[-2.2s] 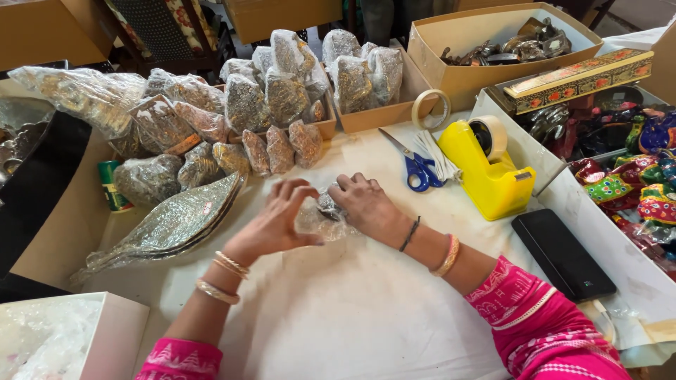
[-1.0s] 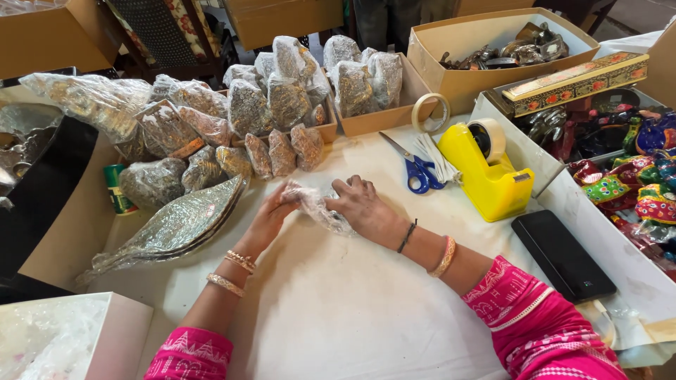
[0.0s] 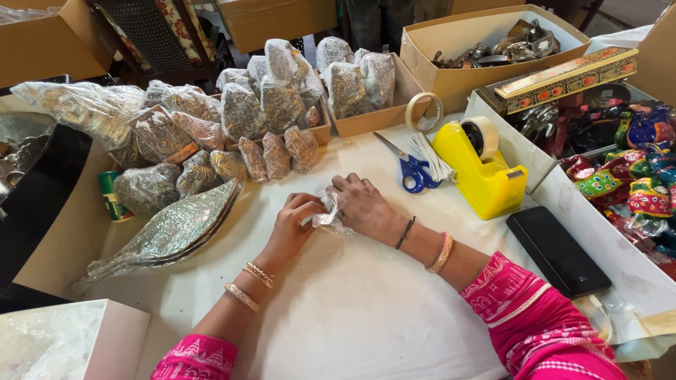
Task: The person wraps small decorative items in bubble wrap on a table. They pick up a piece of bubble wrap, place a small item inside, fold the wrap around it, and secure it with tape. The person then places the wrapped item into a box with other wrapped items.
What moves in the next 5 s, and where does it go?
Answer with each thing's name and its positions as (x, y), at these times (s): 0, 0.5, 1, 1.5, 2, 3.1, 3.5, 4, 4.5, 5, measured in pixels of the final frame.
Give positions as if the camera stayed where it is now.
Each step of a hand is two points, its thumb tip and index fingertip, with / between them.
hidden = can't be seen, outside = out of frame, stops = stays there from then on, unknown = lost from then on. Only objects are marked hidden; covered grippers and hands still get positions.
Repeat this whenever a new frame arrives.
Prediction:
small metallic figurine: (334, 215) (340, 215) (352, 211) (356, 207) (351, 209) (348, 211) (354, 211) (344, 207) (355, 203) (351, 205)
clear plastic wrap piece: (328, 215) (335, 214) (348, 214) (356, 215) (351, 211) (347, 210) (352, 209) (341, 206) (350, 202) (348, 203)
left hand: (323, 224)/(325, 211) (323, 216)/(327, 205) (342, 217)/(338, 201) (349, 211)/(342, 205) (340, 233)/(348, 219) (332, 232)/(344, 217) (335, 237)/(348, 214) (338, 240)/(351, 221) stops
right hand: (339, 212)/(332, 194) (339, 212)/(335, 195) (348, 219)/(336, 192) (348, 215)/(337, 186) (349, 218)/(334, 193) (353, 223)/(333, 195) (358, 215)/(341, 191) (350, 222)/(334, 194) (355, 207)/(343, 181) (352, 214)/(344, 189)

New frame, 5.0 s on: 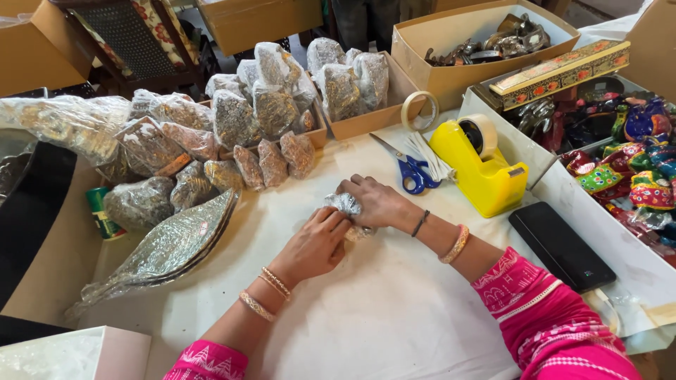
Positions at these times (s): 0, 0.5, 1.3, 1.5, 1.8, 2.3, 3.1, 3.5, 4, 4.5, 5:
small metallic figurine: (349, 211) (350, 215) (341, 213) (336, 218) (320, 213) (322, 211) (325, 211) (327, 209) (326, 211) (317, 196) (334, 146)
clear plastic wrap piece: (345, 209) (347, 214) (341, 213) (336, 218) (321, 214) (323, 212) (325, 213) (327, 212) (326, 213) (318, 198) (334, 146)
left hand: (339, 248)/(347, 225) (332, 220)/(326, 201) (334, 236)/(323, 203) (358, 228)/(329, 205) (326, 219)/(312, 195) (322, 223)/(312, 188) (326, 230)/(304, 180) (328, 228)/(304, 181) (318, 214)/(313, 190) (315, 200)/(302, 177) (333, 153)/(323, 126)
right hand: (350, 220)/(341, 194) (358, 203)/(341, 182) (345, 177)/(336, 192) (339, 189)/(325, 195) (349, 172)/(337, 178) (338, 191)/(334, 190) (341, 227)/(331, 196) (341, 223)/(332, 195) (343, 222)/(334, 196) (354, 181)/(342, 189) (392, 141)/(388, 144)

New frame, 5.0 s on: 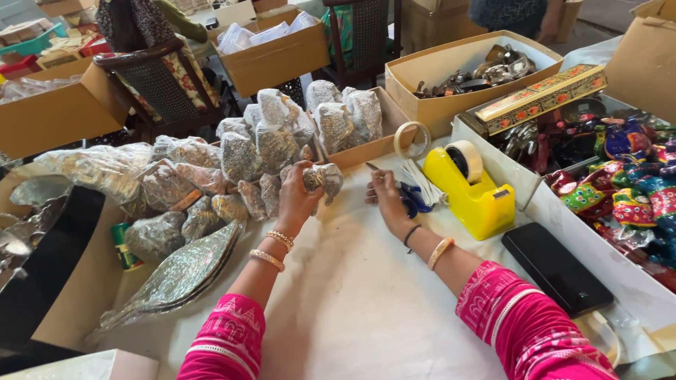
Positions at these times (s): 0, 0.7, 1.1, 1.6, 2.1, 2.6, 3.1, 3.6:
small metallic figurine: (321, 180) (341, 157) (354, 127) (350, 126) (325, 114) (288, 115) (299, 118) (302, 120)
clear plastic wrap piece: (321, 180) (341, 157) (354, 127) (350, 126) (327, 115) (288, 115) (299, 118) (302, 120)
left hand: (320, 187)/(310, 163) (339, 166)/(330, 141) (348, 135)/(343, 111) (344, 134)/(340, 109) (325, 125)/(315, 99) (302, 116)/(276, 105) (313, 121)/(287, 112) (309, 121)/(287, 116)
right hand: (378, 173)/(376, 175) (363, 184)/(364, 184) (359, 186)/(362, 184) stops

